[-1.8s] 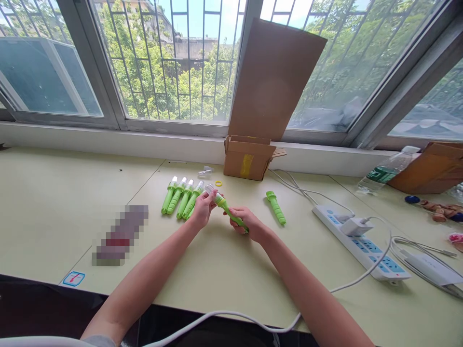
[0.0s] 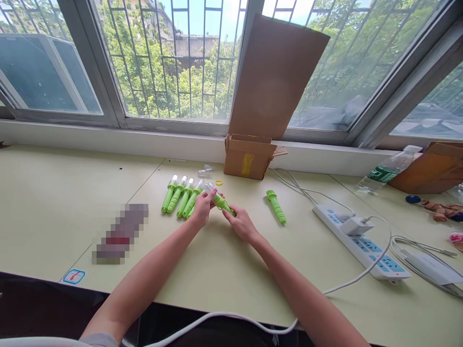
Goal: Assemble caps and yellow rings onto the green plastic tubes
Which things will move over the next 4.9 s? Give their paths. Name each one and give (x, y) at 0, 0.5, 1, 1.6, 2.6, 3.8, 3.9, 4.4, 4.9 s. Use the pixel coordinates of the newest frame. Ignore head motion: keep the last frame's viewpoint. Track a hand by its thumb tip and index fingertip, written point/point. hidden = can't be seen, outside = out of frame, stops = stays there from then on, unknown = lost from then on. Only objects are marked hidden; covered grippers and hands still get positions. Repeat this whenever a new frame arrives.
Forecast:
left hand: (218, 190)/(218, 193) (218, 189)/(220, 189) (217, 190)/(217, 193) (218, 189)/(220, 191) (219, 190)/(219, 193) (218, 189)/(219, 193) (218, 189)/(219, 193) (217, 187)/(220, 190) (230, 202)/(226, 196)

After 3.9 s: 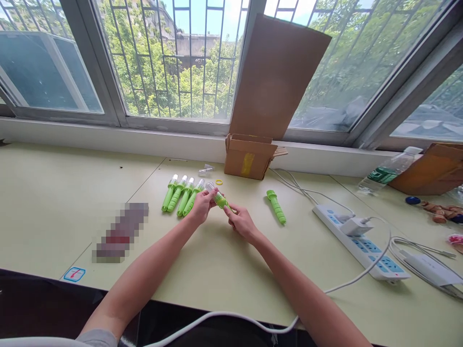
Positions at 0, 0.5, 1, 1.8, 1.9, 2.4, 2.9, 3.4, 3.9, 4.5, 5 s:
green plastic tube with clear cap: (225, 206) (225, 209) (228, 208) (210, 206) stops
left hand: (218, 189)/(219, 193) (217, 187)/(220, 189) (230, 201)/(226, 195) (216, 205)/(216, 199) (214, 204)/(216, 199) (221, 204)/(221, 202) (226, 208)/(224, 211) (230, 212)/(229, 212) (231, 217)/(232, 212) (230, 216)/(233, 210) (222, 196)/(221, 195)
right hand: (224, 207)/(220, 209) (225, 206)/(225, 215) (229, 204)/(225, 211) (227, 208)/(228, 215) (228, 207)/(228, 215) (226, 208)/(226, 216) (227, 208)/(226, 216) (256, 193)/(251, 198) (237, 206)/(240, 212) (252, 211)/(252, 201) (234, 212)/(236, 214)

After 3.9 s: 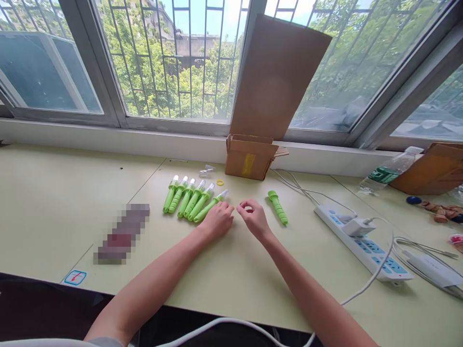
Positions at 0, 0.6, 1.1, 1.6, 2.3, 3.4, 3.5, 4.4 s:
green plastic tube without cap: (278, 207) (278, 207) (278, 207) (278, 207) (279, 207) (252, 200) (250, 200) (247, 202)
yellow ring: (220, 183) (220, 183) (220, 183) (220, 183) (220, 183) hidden hidden (229, 170)
left hand: (232, 218)/(233, 213) (231, 217)/(234, 211) (223, 197)/(222, 196) (223, 197)/(223, 196) (220, 196)/(220, 192) (227, 183)/(223, 184) (230, 184)/(225, 185) (227, 172)/(230, 170)
right hand: (238, 207)/(241, 212) (253, 212)/(254, 202) (235, 213)/(237, 215) (232, 219)/(243, 201) (258, 206)/(268, 195) (245, 202)/(243, 203) (244, 203)/(242, 204) (241, 206)/(240, 206)

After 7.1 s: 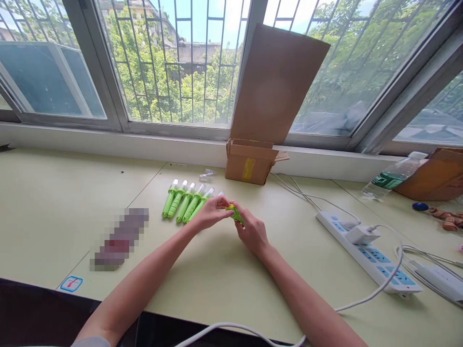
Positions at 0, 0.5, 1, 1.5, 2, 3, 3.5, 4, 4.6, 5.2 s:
green plastic tube without cap: (238, 216) (237, 215) (238, 215) (240, 215) (241, 215) (240, 215) (240, 217) (239, 218) (240, 224) (241, 226)

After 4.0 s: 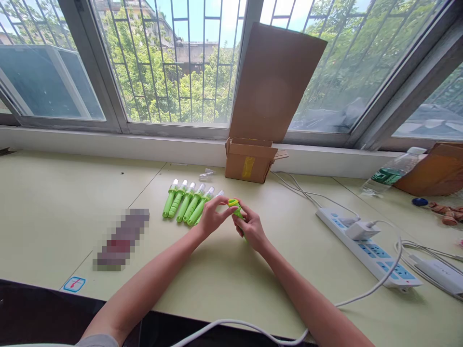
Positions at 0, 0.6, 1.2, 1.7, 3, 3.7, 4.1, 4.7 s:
right hand: (234, 215)/(233, 200) (233, 216)/(231, 201) (234, 215)/(230, 203) (232, 215)/(233, 203) (230, 217)/(232, 220) stops

